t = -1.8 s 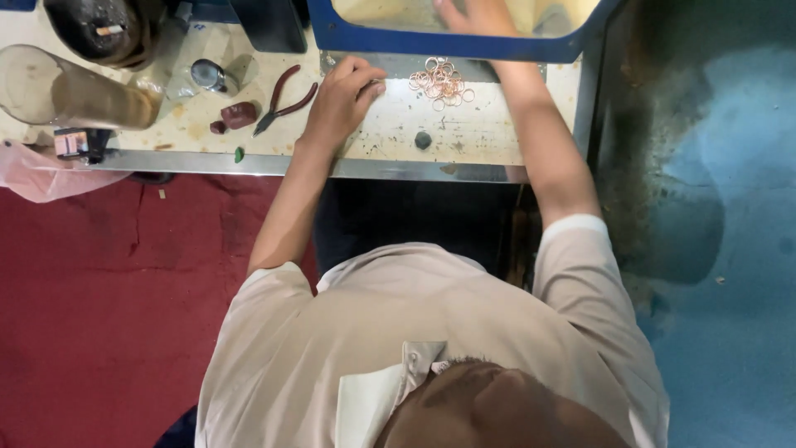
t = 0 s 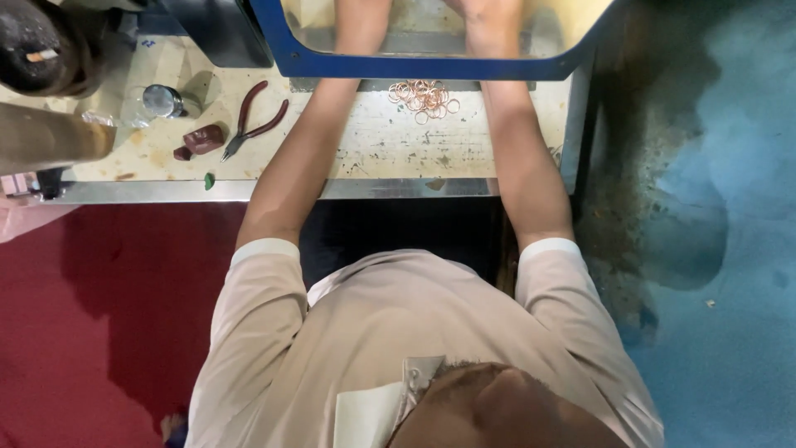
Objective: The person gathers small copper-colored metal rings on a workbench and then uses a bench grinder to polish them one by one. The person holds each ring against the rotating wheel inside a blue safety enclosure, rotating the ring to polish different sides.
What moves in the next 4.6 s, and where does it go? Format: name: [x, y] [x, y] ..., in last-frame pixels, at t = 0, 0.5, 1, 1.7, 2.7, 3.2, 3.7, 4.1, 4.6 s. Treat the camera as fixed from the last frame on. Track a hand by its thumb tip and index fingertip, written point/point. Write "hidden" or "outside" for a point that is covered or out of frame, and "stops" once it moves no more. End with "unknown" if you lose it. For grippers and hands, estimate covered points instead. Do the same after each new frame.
right hand: [421, 5]/outside [389, 28]/[394, 11] outside outside outside outside outside outside outside

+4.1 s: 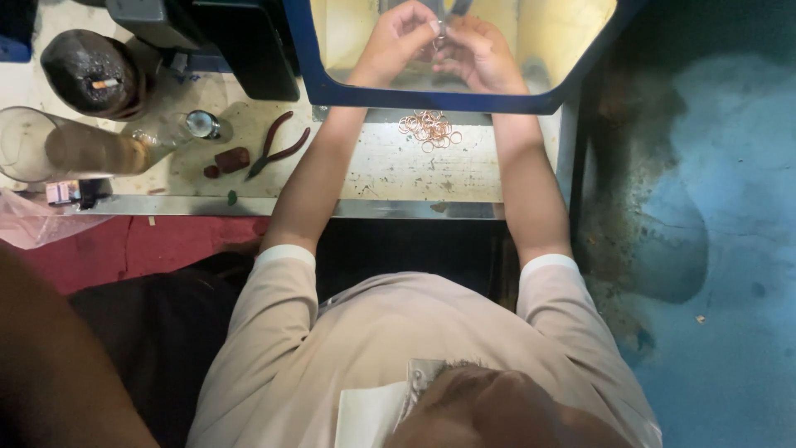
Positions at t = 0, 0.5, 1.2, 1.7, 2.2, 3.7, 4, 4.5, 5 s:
small copper ring: [440, 29] [441, 21] [441, 10] [442, 13] [447, 19] [443, 28] [444, 26] [440, 45] [442, 46]
left hand: [439, 25]/[437, 29] [439, 18]/[442, 27] [439, 14]/[446, 13] [438, 12]/[445, 18] [444, 16]/[445, 27] [441, 29]/[442, 33] [441, 34]/[443, 35] [437, 47]/[439, 50] [438, 50]/[439, 51]
right hand: [442, 29]/[442, 30] [443, 25]/[448, 21] [445, 17]/[446, 16] [446, 17]/[445, 13] [447, 26]/[448, 21] [442, 34]/[443, 30] [442, 30]/[439, 33] [444, 46]/[442, 50] [443, 47]/[443, 51]

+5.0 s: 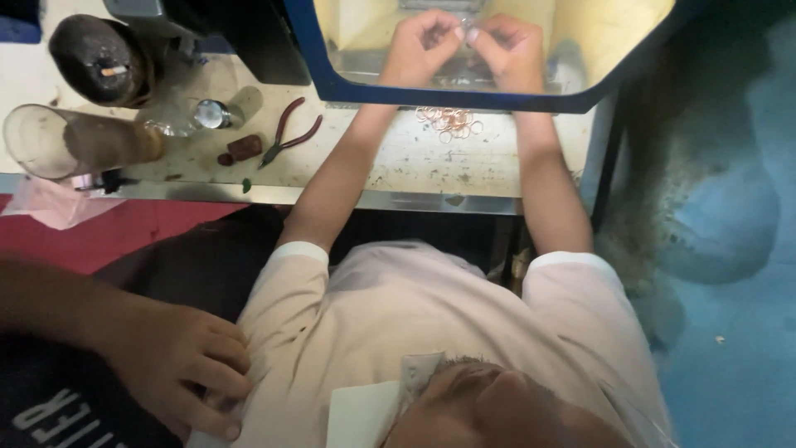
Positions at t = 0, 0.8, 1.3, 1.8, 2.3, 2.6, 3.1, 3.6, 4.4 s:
small copper ring: [466, 27] [458, 20] [458, 16] [459, 11] [459, 6] [459, 8] [458, 2] stops
left hand: [461, 32]/[463, 33] [455, 19]/[448, 14] unknown
right hand: [467, 30]/[467, 33] [460, 18]/[465, 15] [462, 14]/[469, 27] [461, 11]/[466, 4] [461, 11]/[472, 22] [461, 11]/[467, 9] [458, 6]/[466, 21] stops

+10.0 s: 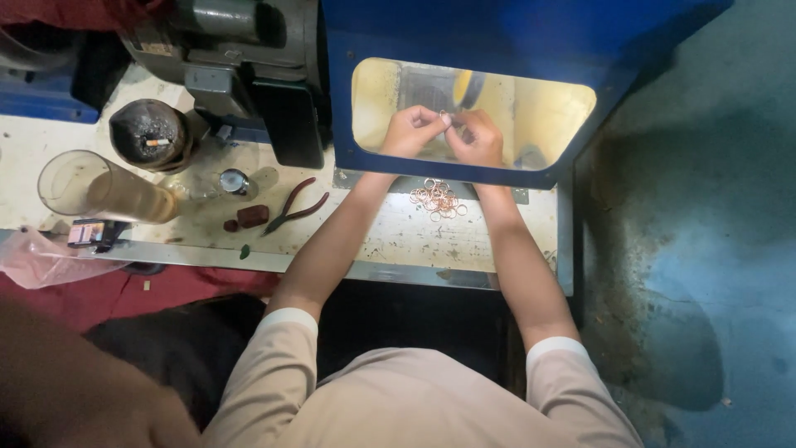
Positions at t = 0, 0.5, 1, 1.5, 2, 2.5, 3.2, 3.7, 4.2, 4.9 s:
left hand: [450, 115]/[444, 120] [454, 120]/[451, 113] [457, 120]/[458, 113] [457, 108]/[455, 103] [449, 105]/[452, 110] [449, 106]/[452, 104] [451, 105]/[455, 108] [448, 112]/[450, 111] [455, 107]/[457, 106] [454, 108]/[456, 107]
right hand: [441, 119]/[450, 120] [453, 124]/[456, 119] [459, 124]/[461, 128] [459, 112]/[460, 119] [449, 119]/[451, 124] [453, 113]/[454, 114] stops

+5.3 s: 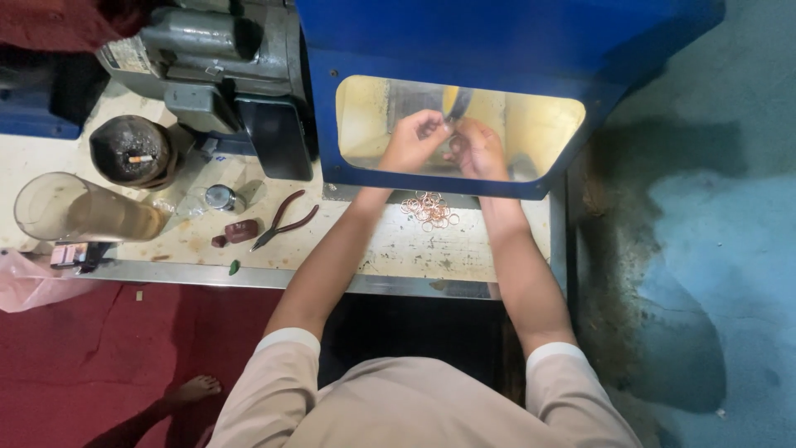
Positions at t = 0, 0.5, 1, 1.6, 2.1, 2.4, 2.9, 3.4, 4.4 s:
left hand: [452, 127]/[450, 125] [443, 118]/[445, 120] [447, 121]/[450, 120] [445, 121]/[449, 119] [447, 127]/[451, 126] [446, 124]/[449, 125] [424, 179]/[423, 181] [424, 199]/[424, 207] [434, 134]/[441, 131]
right hand: [453, 123]/[455, 128] [441, 126]/[447, 129] [449, 121]/[450, 126] [446, 124]/[450, 131] [454, 127]/[457, 132] [452, 124]/[458, 127] [420, 179]/[415, 159] [445, 129]/[468, 105] [441, 140]/[444, 134]

